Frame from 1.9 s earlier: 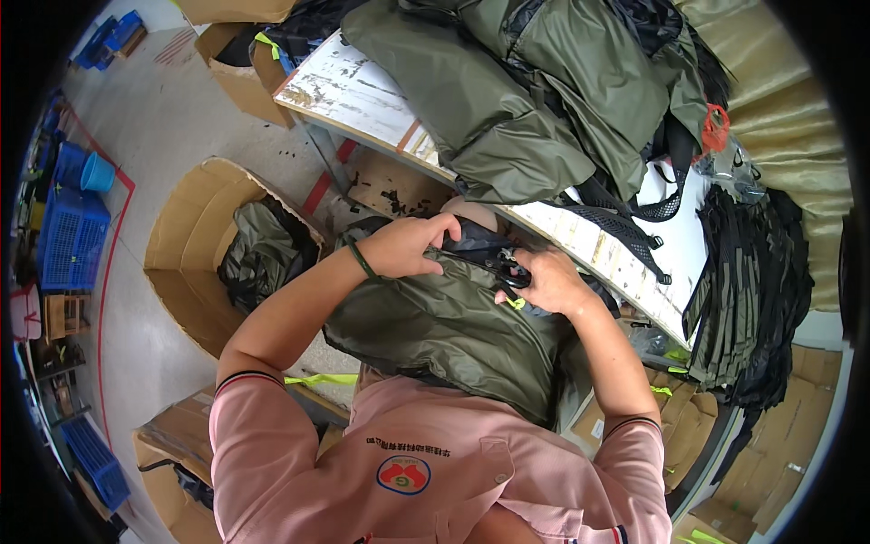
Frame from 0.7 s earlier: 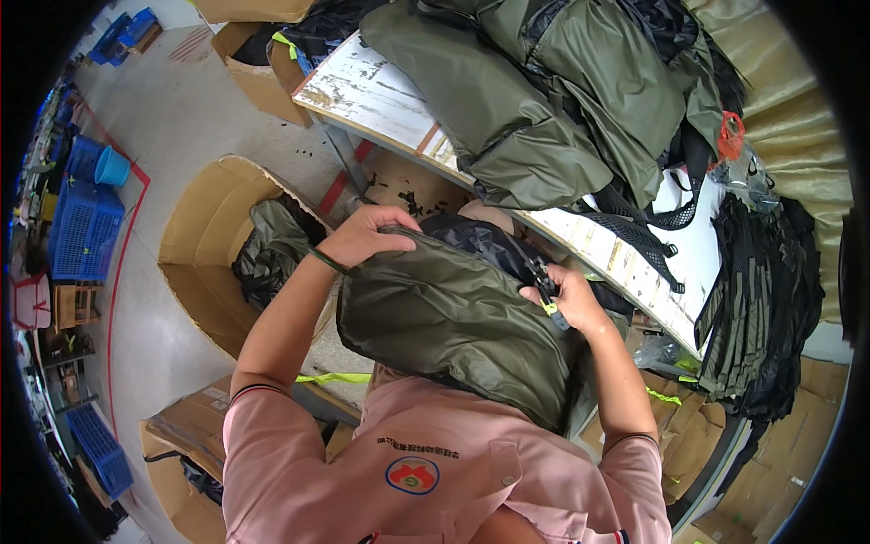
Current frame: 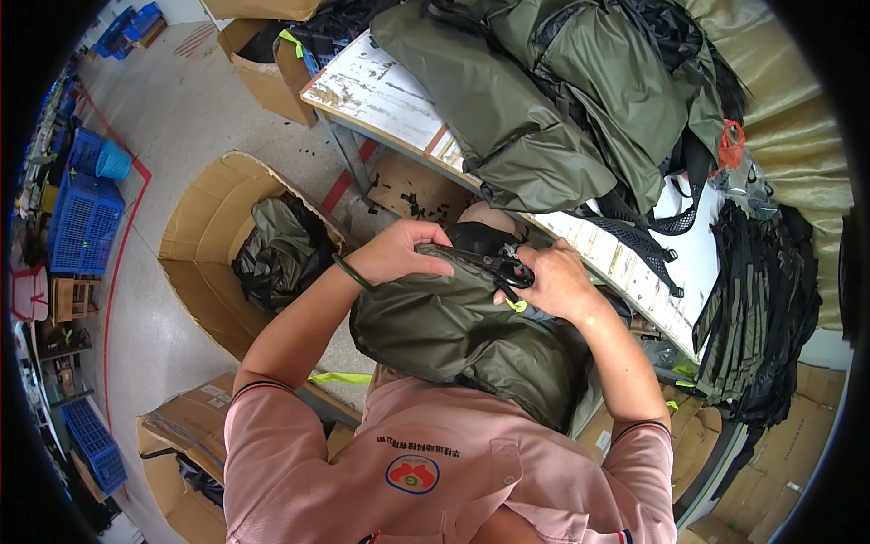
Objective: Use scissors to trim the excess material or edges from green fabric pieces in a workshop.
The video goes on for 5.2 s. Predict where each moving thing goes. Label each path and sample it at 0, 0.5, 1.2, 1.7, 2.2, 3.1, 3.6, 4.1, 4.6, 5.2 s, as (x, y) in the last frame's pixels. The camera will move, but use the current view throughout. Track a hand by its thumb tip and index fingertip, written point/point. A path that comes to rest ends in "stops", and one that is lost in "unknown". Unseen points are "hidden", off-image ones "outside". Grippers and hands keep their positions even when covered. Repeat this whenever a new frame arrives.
black scissors with yellow-wrapped handle: (500, 268) (508, 254) (471, 237) (673, 364) (779, 454) (615, 439) (639, 406) (636, 405) (635, 409) (629, 383)
olive green fabric backpack: (465, 326) (467, 347) (436, 297) (624, 1) (665, 355) (550, 379) (548, 383) (549, 385) (556, 388) (552, 379)
left hand: (448, 275)/(451, 257) (469, 301)/(478, 267) outside (534, 378)/(532, 328) (151, 144)/(169, 127) (602, 364)/(615, 357) (593, 375)/(608, 367) (594, 380)/(611, 376) (599, 384)/(617, 381) (601, 380)/(616, 369)
right hand: (505, 298)/(528, 271) (492, 281)/(500, 274) (453, 266)/(471, 238) unknown

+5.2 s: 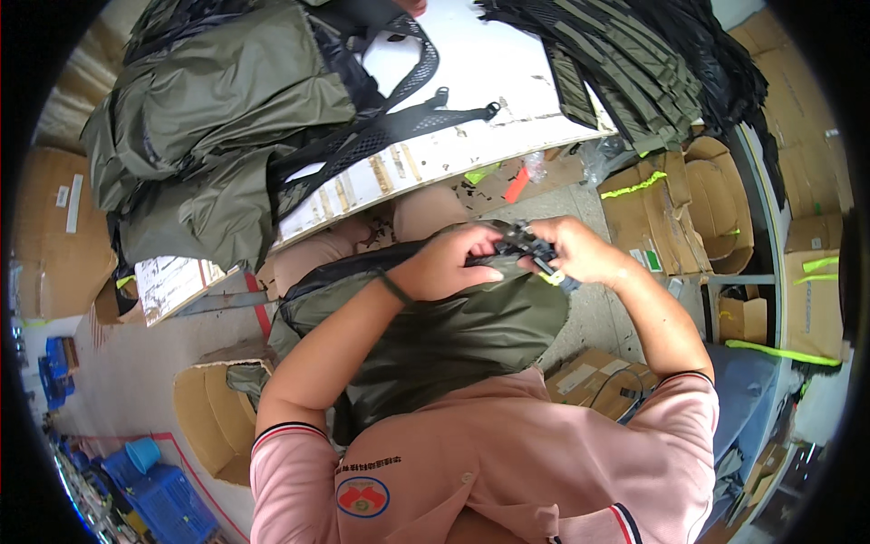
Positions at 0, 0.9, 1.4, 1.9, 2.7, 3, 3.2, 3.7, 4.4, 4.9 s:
black scissors with yellow-wrapped handle: (527, 246) (516, 227) (508, 234) (504, 234) (493, 239) (508, 231) (523, 218) (477, 211) (343, 273) (340, 282)
olive green fabric backpack: (435, 326) (435, 328) (435, 329) (434, 331) (435, 329) (438, 330) (432, 321) (417, 323) (410, 331) (408, 334)
left hand: (489, 277)/(498, 249) (435, 279)/(440, 267) (434, 275)/(438, 262) (434, 273)/(439, 261) (435, 273)/(444, 261) (424, 280)/(426, 269) (350, 293)/(344, 276) (305, 318)/(292, 308) (309, 324)/(299, 315) (312, 323)/(301, 317)
right hand: (528, 268)/(528, 248) (538, 249)/(542, 216) (533, 260)/(543, 225) (529, 262)/(538, 225) (516, 261)/(526, 231) (522, 253)/(536, 228) (536, 235)/(543, 219) (486, 239)/(494, 207) (371, 282)/(359, 252) (366, 294)/(358, 260)

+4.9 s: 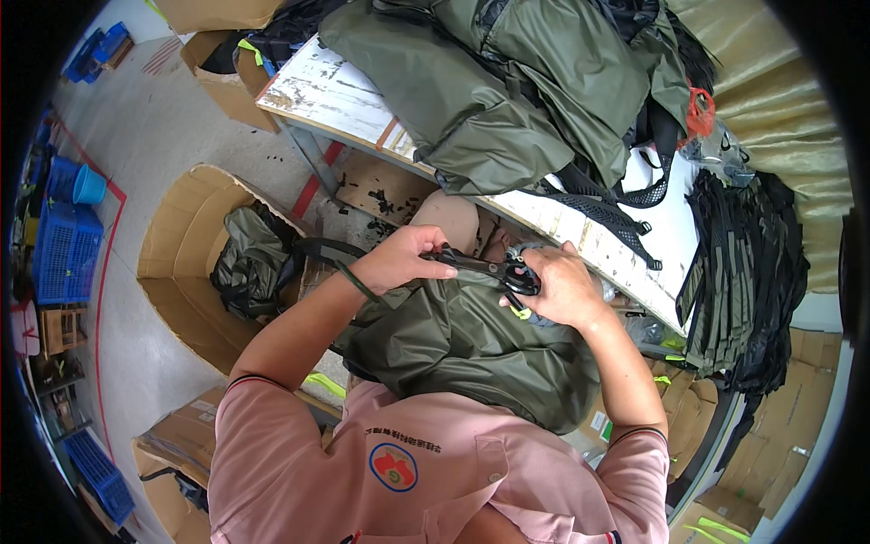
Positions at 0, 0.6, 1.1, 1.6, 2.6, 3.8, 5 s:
black scissors with yellow-wrapped handle: (502, 272) (501, 268) (610, 177) (634, 150) (643, 200) (625, 398) (609, 315)
olive green fabric backpack: (459, 340) (463, 342) (256, 283) (240, 276) stops
olive green fabric backpack: (449, 116) (449, 116) (449, 116) (449, 116) (469, 139) (437, 308) (467, 330)
left hand: (452, 277)/(445, 263) (451, 280)/(445, 263) (90, 320)/(85, 276) (269, 176)/(272, 162) (451, 117)/(478, 114) (290, 301)/(291, 283) (404, 253)/(409, 238)
right hand: (515, 300)/(532, 274) (519, 293)/(534, 270) (578, 187)/(592, 198) (587, 152)/(597, 150) (638, 167)/(627, 155) (608, 396)/(613, 395) (592, 329)/(603, 325)

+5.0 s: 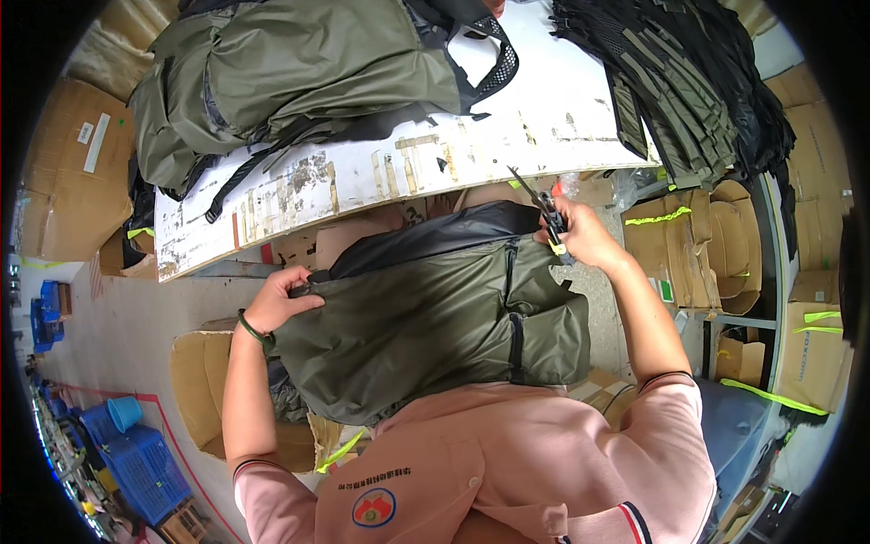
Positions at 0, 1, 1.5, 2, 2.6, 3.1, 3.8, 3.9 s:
black scissors with yellow-wrapped handle: (546, 211) (412, 249) (409, 252) (412, 255) (406, 257) (400, 268) (442, 253) (439, 251)
olive green fabric backpack: (428, 320) (405, 334) (400, 335) (399, 336) (393, 339) (393, 340) (388, 335) (386, 337)
left hand: (320, 305)/(315, 292) (348, 294)/(331, 278) (347, 294)/(330, 274) (349, 295)/(333, 272) (350, 299)/(336, 270) (353, 300)/(339, 270) (304, 301)/(303, 281) (305, 304)/(305, 283)
right hand: (539, 237)/(548, 225) (443, 264)/(439, 234) (431, 268)/(430, 237) (428, 282)/(436, 243) (422, 287)/(431, 247) (423, 286)/(425, 256) (443, 282)/(454, 259) (439, 281)/(450, 255)

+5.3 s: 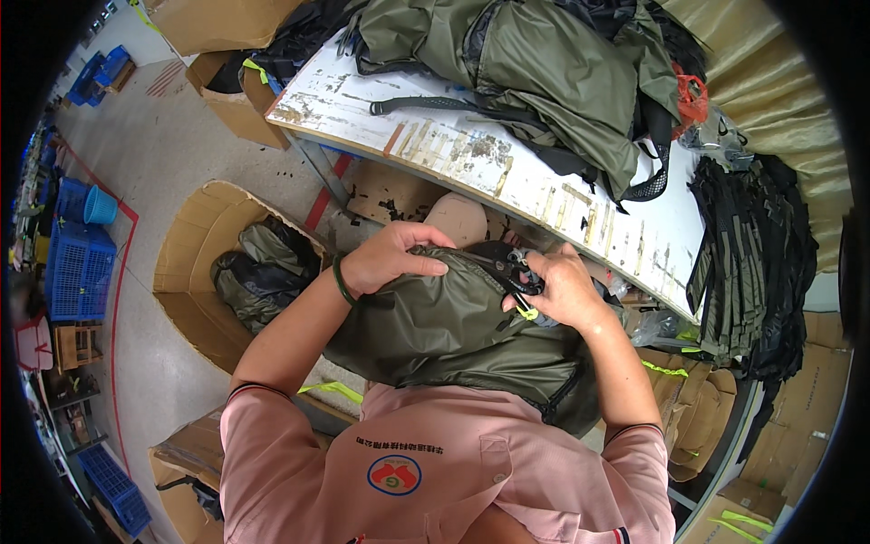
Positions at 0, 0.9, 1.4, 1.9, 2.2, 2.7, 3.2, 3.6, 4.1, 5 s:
black scissors with yellow-wrapped handle: (514, 276) hidden hidden (566, 420) (594, 416) (632, 368) (641, 375) (644, 347) (629, 347) (620, 342)
olive green fabric backpack: hidden (498, 43) (513, 218) (521, 334) (532, 338) (536, 357) (539, 357) (533, 350) (514, 350) (513, 353)

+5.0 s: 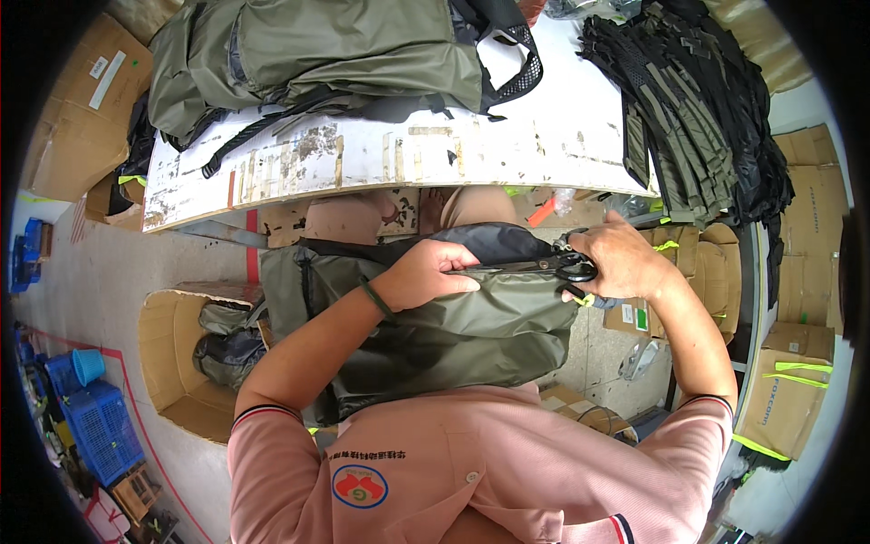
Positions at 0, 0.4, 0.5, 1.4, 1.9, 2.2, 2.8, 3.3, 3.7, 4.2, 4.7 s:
black scissors with yellow-wrapped handle: (555, 265) (549, 267) (550, 268) (541, 270) (537, 272) (538, 270) (571, 236) (402, 228) (384, 235) (469, 137) (490, 64)
olive green fabric backpack: (435, 330) (433, 331) (433, 333) (433, 332) (433, 331) (432, 332) (417, 309) (400, 324) (396, 326) (349, 313) (206, 369)
left hand: (474, 290)/(479, 275) (474, 289)/(478, 272) (474, 290)/(479, 273) (479, 292)/(486, 278) (481, 294)/(486, 280) (484, 294)/(488, 278) (326, 253)/(322, 243) (325, 268)/(328, 251) (329, 273)/(331, 256) (183, 360)/(178, 345) (184, 408)/(168, 399)
right hand: (573, 295)/(590, 265) (568, 295)/(583, 269) (568, 295)/(582, 268) (559, 302)/(576, 272) (555, 294)/(570, 273) (553, 301)/(573, 276) (578, 256)/(592, 242) (419, 256)/(427, 218) (407, 257)/(413, 223) (461, 155)/(467, 140) (465, 89)/(484, 82)

